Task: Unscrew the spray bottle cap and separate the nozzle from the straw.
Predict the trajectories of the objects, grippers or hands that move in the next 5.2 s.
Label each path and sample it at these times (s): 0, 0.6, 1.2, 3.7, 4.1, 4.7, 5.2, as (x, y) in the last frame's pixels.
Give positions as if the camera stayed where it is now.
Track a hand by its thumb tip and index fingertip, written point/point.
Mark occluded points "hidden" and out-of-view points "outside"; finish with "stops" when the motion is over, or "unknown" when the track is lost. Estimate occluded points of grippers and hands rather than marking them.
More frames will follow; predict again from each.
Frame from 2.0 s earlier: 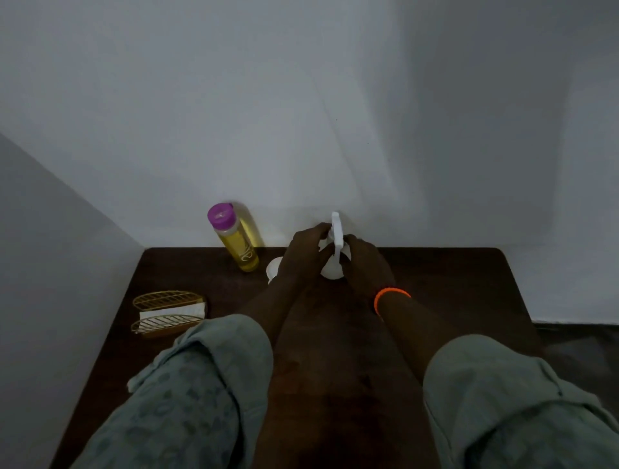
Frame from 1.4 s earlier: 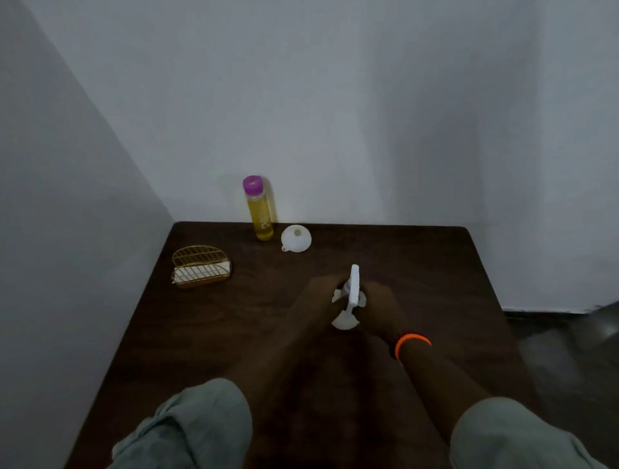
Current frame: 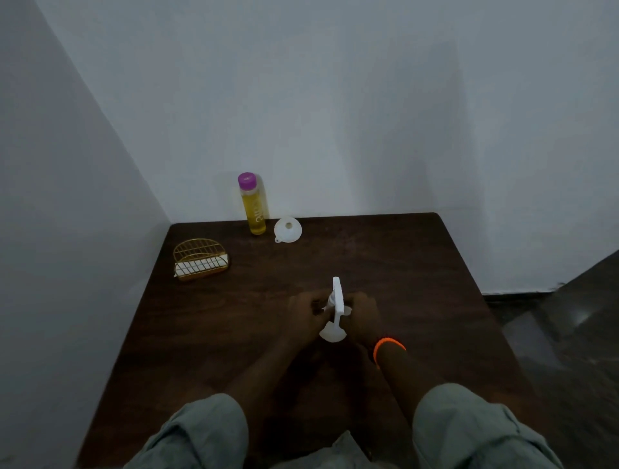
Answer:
translucent white spray bottle body: (334, 327) (334, 327) (333, 327) (327, 311) stops
white trigger nozzle with straw: (338, 295) (339, 295) (338, 295) hidden hidden (261, 370) (255, 370)
left hand: (329, 312)/(330, 309) (334, 309)/(329, 303) (332, 307)/(329, 293) unknown
right hand: (336, 313)/(337, 307) (340, 317)/(340, 308) (337, 314)/(339, 309) (321, 305)/(339, 297) stops

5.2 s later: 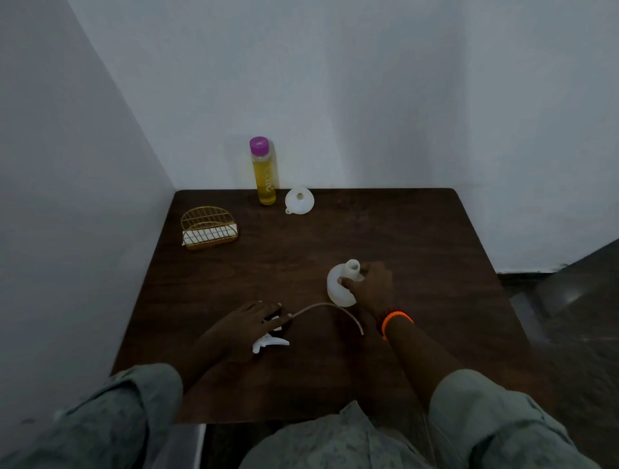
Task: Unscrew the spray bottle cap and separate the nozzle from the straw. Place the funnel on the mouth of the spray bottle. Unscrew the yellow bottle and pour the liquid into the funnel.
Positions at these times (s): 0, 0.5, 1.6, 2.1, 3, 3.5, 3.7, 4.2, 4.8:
white plastic funnel: (300, 200) (300, 200) (300, 200) (301, 197) (363, 227) (359, 246) stops
left hand: (265, 349)/(285, 314) (267, 348)/(288, 312) (286, 216)/(283, 212) (292, 203)/(287, 198) (341, 227)/(346, 221) (339, 246)/(342, 240) (339, 246)/(342, 241) (337, 245)/(338, 241) (264, 179)/(251, 174)
right hand: (338, 281)/(351, 278) (339, 286)/(350, 269) (336, 216)/(335, 207) (318, 207)/(312, 196) (386, 219)/(384, 219) (381, 241)/(378, 238) (380, 242)/(377, 239) (380, 227)/(379, 235) (327, 182)/(331, 182)

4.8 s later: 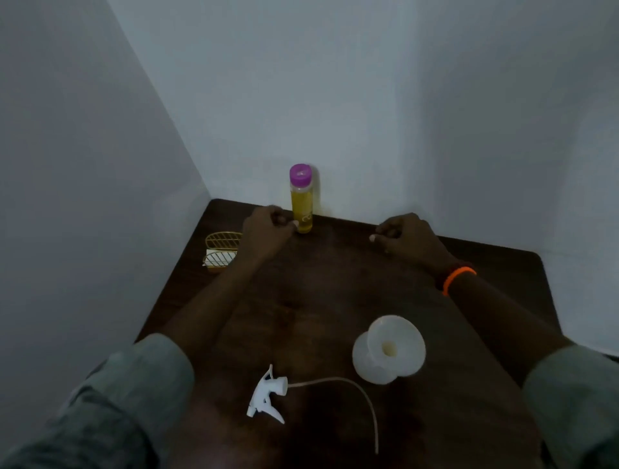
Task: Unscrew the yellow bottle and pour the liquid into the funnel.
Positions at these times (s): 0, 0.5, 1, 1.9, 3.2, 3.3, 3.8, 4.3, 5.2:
clear bottle of yellow liquid: (302, 206) (303, 206) (313, 216) (332, 253) (328, 261) (324, 262) (330, 267) (331, 268) (326, 273)
purple bottle cap: (301, 174) (300, 172) (309, 175) (331, 204) (319, 214) (319, 218) (327, 221) (328, 222) (318, 222)
left hand: (296, 223)/(283, 211) (312, 187)/(297, 169) (317, 193)/(308, 163) (346, 210)/(327, 180) (346, 225)/(299, 178) (353, 227)/(314, 179) (350, 233)/(314, 185) (343, 237)/(308, 189) (341, 233)/(312, 191)
right hand: (371, 238)/(376, 236) (310, 212)/(314, 193) (303, 214)/(305, 195) (324, 247)/(330, 241) (308, 250)/(327, 240) (308, 254)/(326, 239) (308, 253)/(333, 239) (309, 254)/(333, 244) (304, 268)/(326, 253)

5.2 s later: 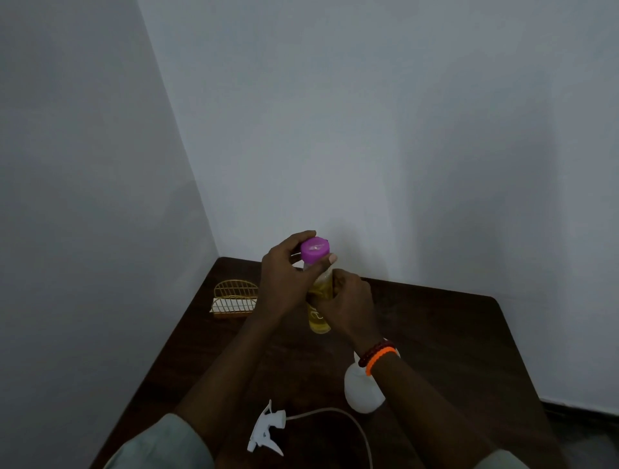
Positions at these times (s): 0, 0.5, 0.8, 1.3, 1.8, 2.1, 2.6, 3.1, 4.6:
white plastic funnel: (357, 358) (357, 358) (357, 358) (357, 358) (357, 358) (386, 361) (386, 363) (382, 361) (381, 362)
clear bottle of yellow liquid: (320, 296) (327, 292) (330, 293) (340, 286) (379, 268) (414, 289) (426, 334) (422, 340) (430, 332)
purple bottle cap: (315, 250) (280, 286) (290, 344) (299, 364) stops
left hand: (330, 257)/(310, 232) (296, 295)/(282, 272) (300, 358)/(293, 333) (305, 377)/(301, 351) (331, 338)/(332, 346) (355, 349)/(356, 363) (355, 354)/(360, 358) stops
right hand: (305, 288)/(320, 280) (312, 292)/(327, 279) (317, 296)/(331, 280) (328, 288)/(341, 273) (366, 271)/(382, 255) (401, 292)/(416, 276) (415, 351)/(420, 321) (411, 355)/(409, 316) (424, 353)/(411, 314)

